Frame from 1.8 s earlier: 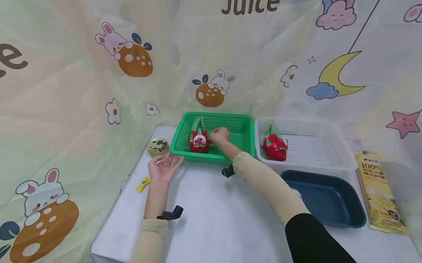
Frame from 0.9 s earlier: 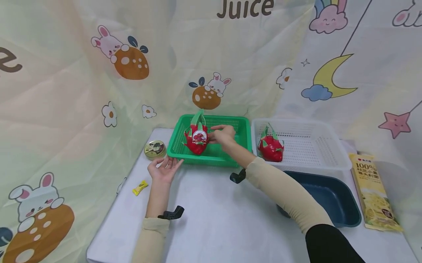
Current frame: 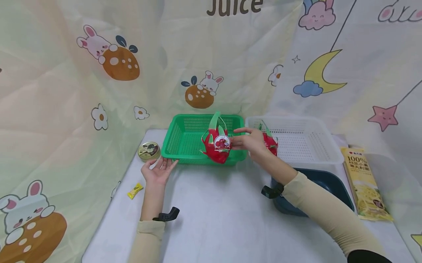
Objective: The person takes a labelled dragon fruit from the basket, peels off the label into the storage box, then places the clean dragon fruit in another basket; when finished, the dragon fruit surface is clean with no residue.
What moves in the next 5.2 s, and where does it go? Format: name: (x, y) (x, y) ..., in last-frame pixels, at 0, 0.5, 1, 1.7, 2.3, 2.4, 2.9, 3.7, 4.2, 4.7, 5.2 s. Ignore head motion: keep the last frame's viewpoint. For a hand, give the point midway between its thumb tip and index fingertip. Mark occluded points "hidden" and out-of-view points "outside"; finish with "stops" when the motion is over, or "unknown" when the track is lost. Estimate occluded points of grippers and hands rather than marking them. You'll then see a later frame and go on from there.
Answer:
red dragon fruit with green leaves: (216, 146) (226, 154) (229, 168) (230, 180) (231, 193) (231, 194) (230, 200) (227, 202) stops
round red and white fruit label: (222, 143) (231, 152) (235, 167) (236, 182) (240, 195) (239, 195) (235, 202) (232, 204) (231, 198) (228, 201) (228, 201)
left hand: (160, 157) (160, 157) (160, 157) (160, 158) (160, 158) (160, 158) (161, 158) (183, 161) (197, 164) (202, 168) (207, 169)
right hand: (234, 134) (245, 141) (249, 154) (251, 168) (252, 180) (252, 180) (250, 185) (246, 192) (247, 187) (248, 184) (243, 184)

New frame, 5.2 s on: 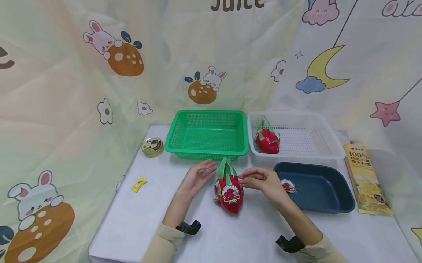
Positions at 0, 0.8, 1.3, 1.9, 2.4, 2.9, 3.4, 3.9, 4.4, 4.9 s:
round red and white fruit label: (231, 194) (231, 194) (230, 195) (230, 194) (229, 195) (229, 194) (229, 192) (229, 191) (232, 175) (236, 170)
left hand: (210, 164) (220, 169) (220, 171) stops
right hand: (246, 178) (243, 180) (239, 183) (238, 185) (236, 185) (235, 185) (234, 183) (234, 183) (237, 170) (243, 162)

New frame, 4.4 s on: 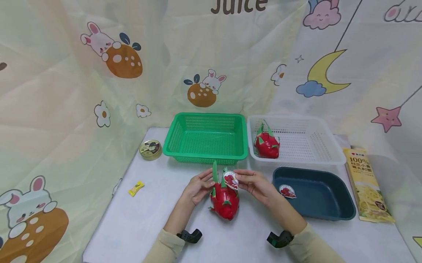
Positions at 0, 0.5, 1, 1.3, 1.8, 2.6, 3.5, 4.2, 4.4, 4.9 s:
round red and white fruit label: (231, 180) (235, 175) (246, 171) (259, 172) (277, 174) (300, 176) (307, 187) (307, 194) stops
right hand: (237, 174) (242, 167) (254, 164) (265, 164) (283, 166) (304, 167) (313, 178) (313, 183) (312, 183) (310, 190)

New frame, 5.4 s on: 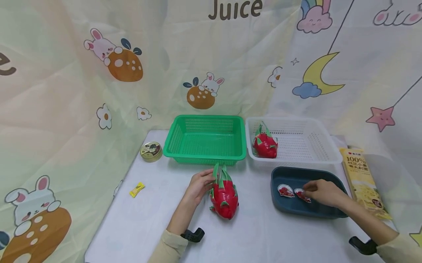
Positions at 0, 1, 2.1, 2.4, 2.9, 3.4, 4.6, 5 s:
red dragon fruit with green leaves: (225, 198) (224, 198) (224, 198) (224, 198) (229, 199) (232, 200) (249, 201) (262, 196)
right hand: (306, 192) (287, 176) (238, 184) (237, 184) (243, 182) (246, 181) (267, 186) (282, 182)

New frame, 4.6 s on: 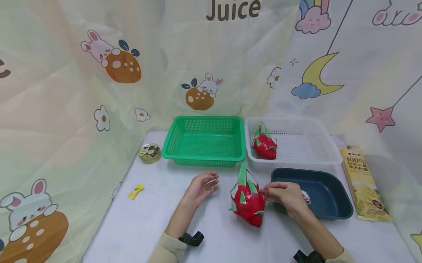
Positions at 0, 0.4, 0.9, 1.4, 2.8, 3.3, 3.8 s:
red dragon fruit with green leaves: (249, 202) (262, 198) (282, 169) (295, 149) (295, 146) (289, 147) (289, 148)
left hand: (216, 176) (220, 175) (231, 169) (238, 165) (247, 160) stops
right hand: (266, 187) (281, 183) (306, 159) (317, 139) (311, 134) (304, 137) (302, 136)

